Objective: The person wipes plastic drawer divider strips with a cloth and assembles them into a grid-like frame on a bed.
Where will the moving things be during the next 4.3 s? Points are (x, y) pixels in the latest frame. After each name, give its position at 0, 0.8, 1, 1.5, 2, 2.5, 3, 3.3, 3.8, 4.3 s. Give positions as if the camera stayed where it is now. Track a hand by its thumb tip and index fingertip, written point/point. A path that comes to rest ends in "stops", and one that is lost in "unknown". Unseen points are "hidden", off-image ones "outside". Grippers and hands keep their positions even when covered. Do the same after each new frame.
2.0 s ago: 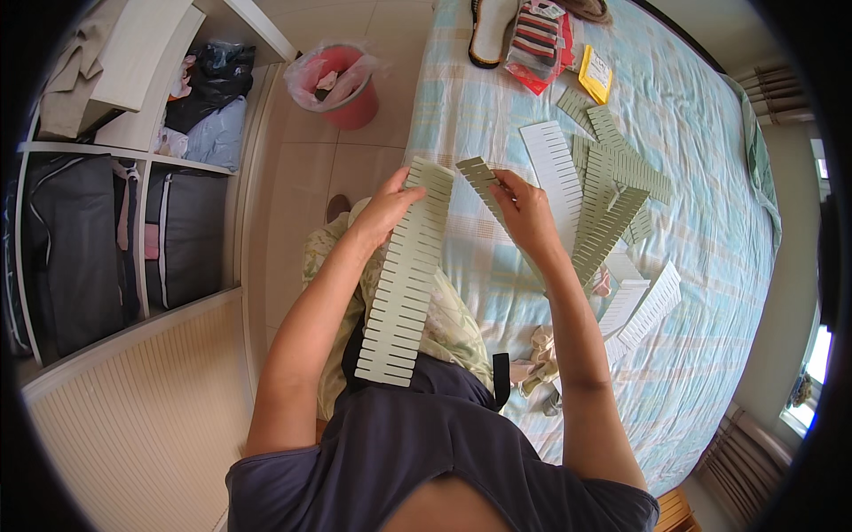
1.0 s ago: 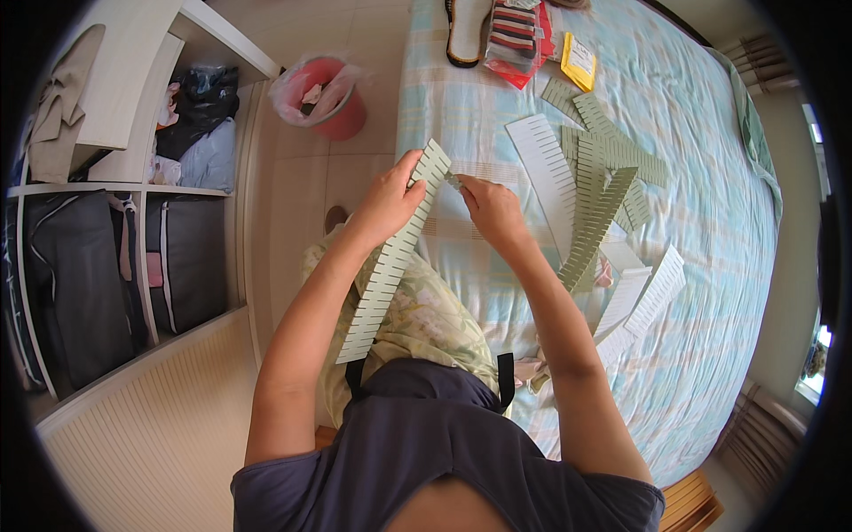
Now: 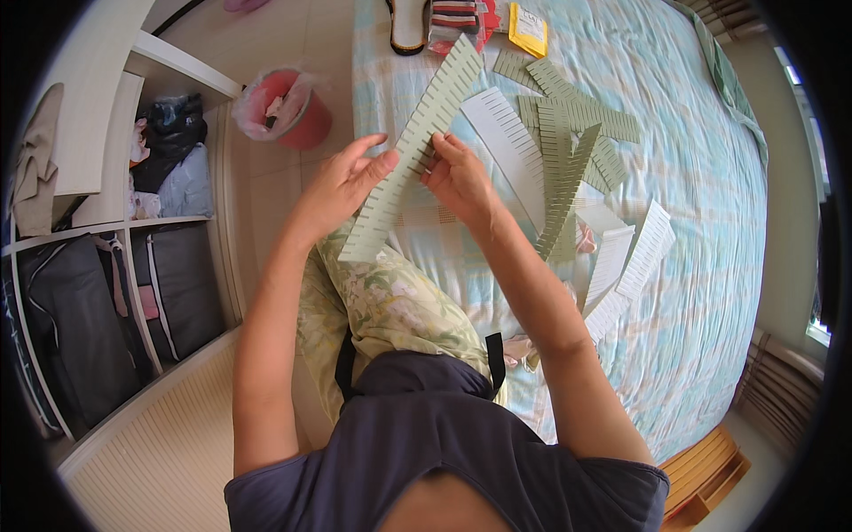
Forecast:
green slotted divider strip: (410, 149) (444, 101) (455, 105) (449, 94) (449, 90) (456, 92) (463, 102) (461, 102) (462, 108) (434, 122)
green slotted divider strip: (479, 213) (479, 213) (479, 213) (468, 217) (466, 217) (477, 215) (476, 214) (475, 213) (471, 215) (469, 233)
left hand: (395, 158)/(386, 142) (383, 167)/(379, 156) (377, 167)/(374, 157) (387, 169)/(383, 166) (393, 170)/(390, 168) (449, 178)/(426, 185) (450, 175)/(421, 178) (450, 174)/(417, 177) (436, 174)/(394, 173) (409, 198)/(376, 188)
right hand: (438, 133)/(419, 129) (416, 139)/(406, 130) (416, 132)/(415, 126) (420, 123)/(419, 124) (421, 121)/(421, 121) (430, 120)/(426, 112) (437, 133)/(428, 134) (431, 145)/(423, 144) (427, 153)/(418, 151) (436, 127)/(424, 122)

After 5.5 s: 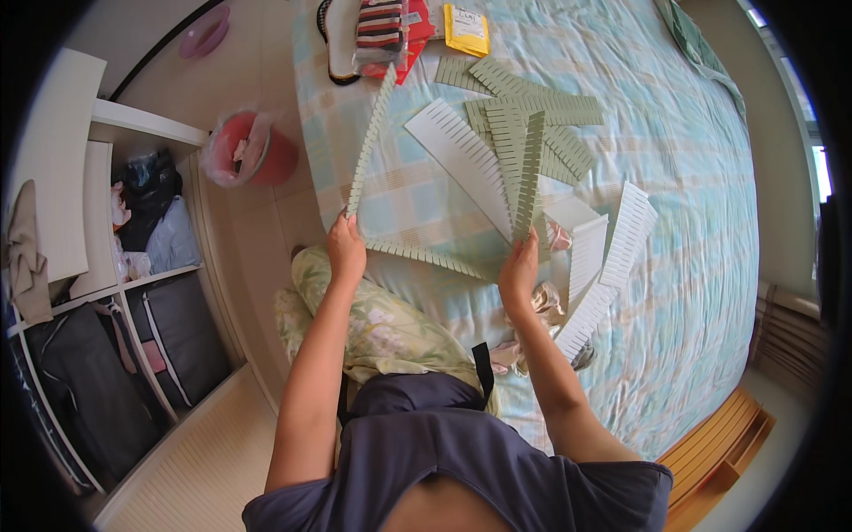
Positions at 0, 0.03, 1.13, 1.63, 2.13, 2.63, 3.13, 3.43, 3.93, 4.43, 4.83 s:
green slotted divider strip: (369, 146) (357, 156) (375, 187) (375, 188) (376, 193) (372, 187) (373, 186) (372, 187) (366, 183) (356, 186) (353, 187)
green slotted divider strip: (429, 258) (428, 269) (443, 294) stops
green slotted divider strip: (528, 186) (534, 197) (527, 212) stops
green slotted divider strip: (507, 153) (507, 153) (462, 64) (466, 105) (469, 101) (459, 88) (482, 89) (485, 90) (478, 89) (467, 94) (464, 94)
left hand: (352, 218)/(352, 212) (352, 225)/(352, 218) (375, 218)/(352, 195) (392, 139)/(383, 118) (387, 140)/(386, 119) (379, 139)/(381, 125) (379, 138)/(381, 123) (379, 139)/(381, 123) (373, 137)/(372, 118) (360, 136)/(357, 118) (359, 137)/(350, 117)
right hand: (519, 243)/(530, 226) (520, 250)/(531, 232) (461, 52)/(463, 39) (452, 104)/(449, 89) (456, 105)/(449, 93) (434, 91)/(423, 81) (455, 88)/(426, 69) (460, 92)/(426, 69) (441, 108)/(427, 69) (437, 109)/(420, 96) (444, 104)/(407, 104)

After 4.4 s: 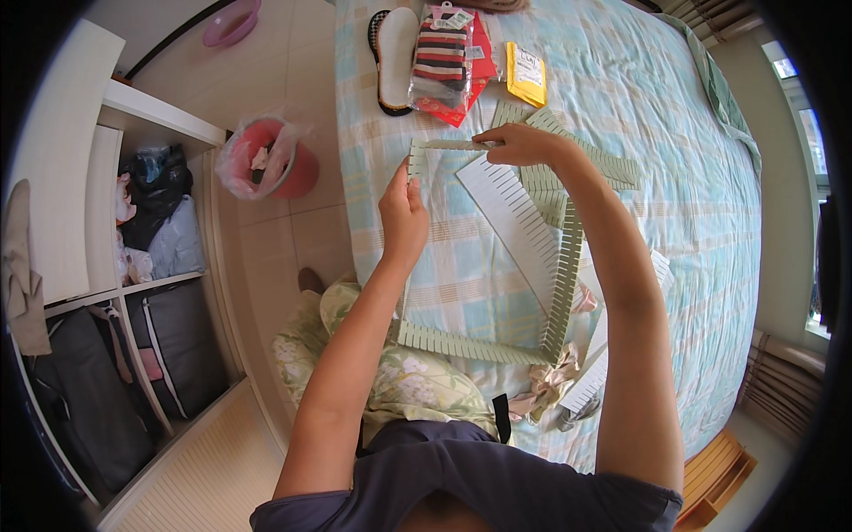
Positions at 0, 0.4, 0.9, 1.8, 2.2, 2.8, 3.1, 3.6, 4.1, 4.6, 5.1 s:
green slotted divider strip: (527, 150) (526, 150) (513, 151) (500, 164) (500, 177) (500, 177) (502, 177) (501, 175) (500, 177) (499, 178) (490, 170)
left hand: (414, 179)/(411, 157) (412, 180)/(404, 155) (417, 168)/(396, 137) (480, 166)/(498, 132) (493, 177)/(503, 174) (495, 176)/(503, 173) (492, 175)/(503, 171) (499, 179)/(511, 173) (537, 189)/(548, 185) (535, 192)/(547, 188) (431, 151)/(410, 111)
right hand: (494, 159)/(473, 140) (502, 156)/(461, 147) (491, 160)/(445, 147) (582, 224)/(587, 216) (599, 225)/(603, 216) (594, 225)/(596, 220) (594, 225)/(596, 221) (594, 220)/(597, 215) (594, 222)/(598, 215) (578, 225)/(595, 183) (537, 188)/(550, 157)

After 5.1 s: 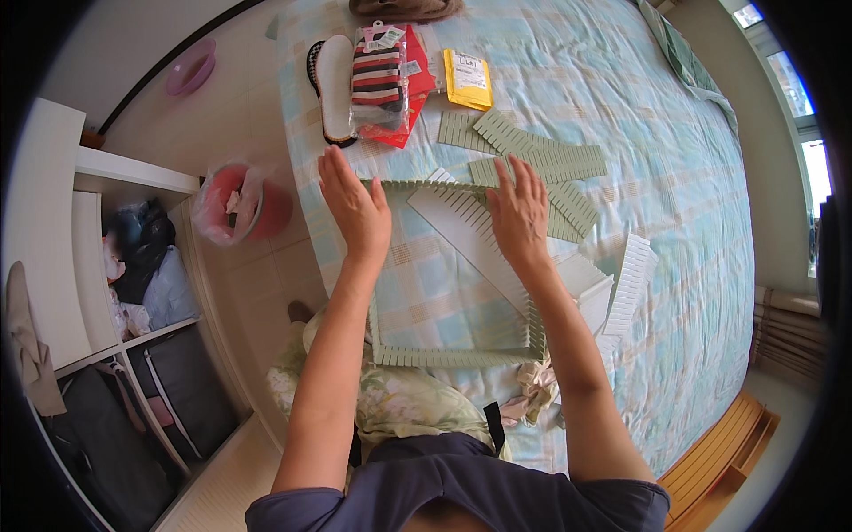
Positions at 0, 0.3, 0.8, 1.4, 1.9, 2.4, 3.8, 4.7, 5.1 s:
green slotted divider strip: (526, 273) (536, 262) (536, 262) (536, 262) (536, 262) (536, 262) (538, 261) (536, 257) (534, 264)
green slotted divider strip: (539, 165) (539, 165) (539, 165) (539, 165) (539, 165) (539, 165) (564, 151) (570, 138) (570, 138)
white slotted divider strip: (477, 239) (477, 239) (477, 239) (477, 239) (477, 239) (477, 239) (477, 239) (445, 257) (603, 216)
green slotted divider strip: (515, 210) (515, 210) (515, 210) (515, 210) (515, 210) (515, 210) (533, 162) stops
green slotted divider strip: (519, 146) (519, 146) (519, 146) (519, 146) (519, 146) (519, 146) (551, 127) stops
left hand: (379, 178)/(349, 144) (369, 198)/(352, 156) (368, 198)/(346, 159) (375, 197)/(356, 162) (367, 179)/(371, 166) (365, 178)/(365, 169) (353, 181)/(362, 185) (340, 180)/(357, 174) (379, 251)/(361, 224)
right hand: (493, 194)/(500, 161) (420, 197)/(405, 179) (419, 190)/(406, 173) (413, 184)/(412, 177) (401, 185)/(393, 181) (403, 182)/(397, 179) (559, 185)/(567, 149) (461, 293)/(457, 239) (580, 208)/(614, 174)

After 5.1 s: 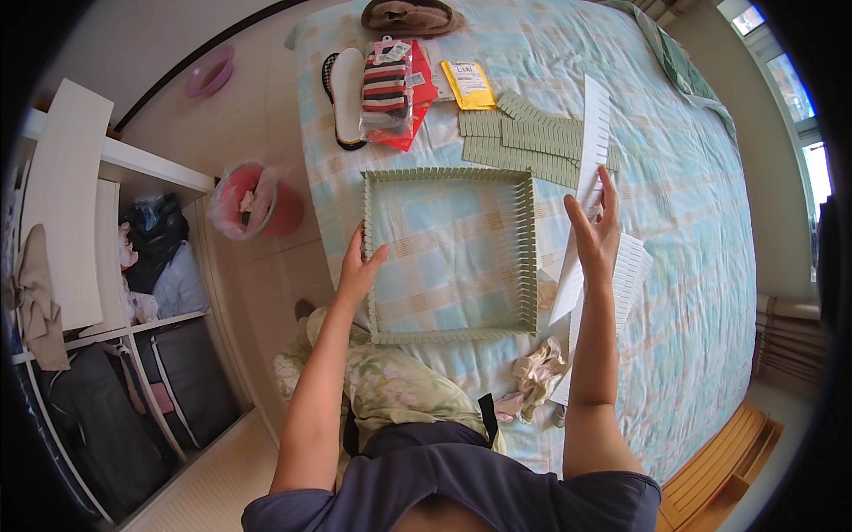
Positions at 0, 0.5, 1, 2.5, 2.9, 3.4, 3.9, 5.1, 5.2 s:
green slotted divider strip: (558, 142) (558, 142) (561, 145) (480, 230) (442, 305) (382, 355) (181, 430) (230, 398) (229, 391)
white slotted divider strip: (586, 206) (583, 309) stops
beige cloth: (37, 301) (37, 301) (37, 301) (37, 301) (37, 301) (37, 301) (37, 301) (208, 354) (215, 347)
left hand: (382, 244)/(367, 220) (375, 283)/(361, 243) (379, 310)/(367, 279) (372, 298)/(368, 273) (301, 317)/(370, 278) (373, 347)/(398, 335) (210, 467)/(245, 417) (207, 387)/(216, 347) (216, 378)/(220, 338)
right hand: (567, 203)/(600, 172) (559, 187)/(570, 162) (551, 155)/(543, 131) (476, 220)/(452, 193) (435, 298)/(396, 278) (422, 371)/(390, 356) (68, 332)/(47, 308) (210, 375)/(188, 361) (220, 362)/(203, 348)

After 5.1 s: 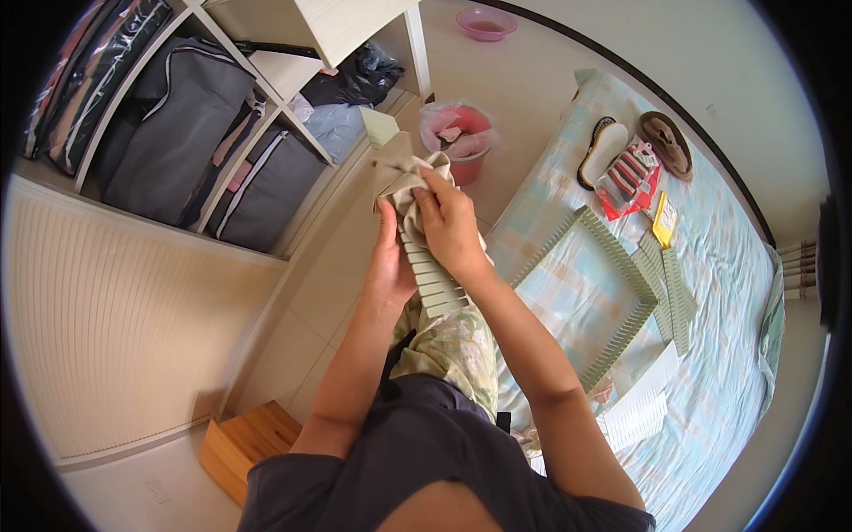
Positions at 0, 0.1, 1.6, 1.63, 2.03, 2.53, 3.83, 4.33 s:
green slotted divider strip: (415, 229) (421, 225) (415, 203) (426, 204) (436, 213) (430, 205) (466, 249) (488, 284)
beige cloth: (415, 186) (421, 189) (474, 236) (457, 250) (513, 264) (517, 262) (541, 187) (517, 187)
left hand: (381, 203)/(417, 189) (398, 206)/(431, 189) (424, 198)/(437, 173) (423, 197)/(437, 171) (411, 183)/(434, 161) (387, 170)/(418, 140) (437, 210)/(474, 193) (477, 251)/(494, 241)
right hand: (413, 199)/(407, 172) (427, 200)/(424, 178) (488, 258)/(505, 229) (480, 266)/(500, 232) (528, 258)/(517, 248) (528, 261)/(519, 271) (529, 191)/(550, 164) (520, 184)/(524, 180)

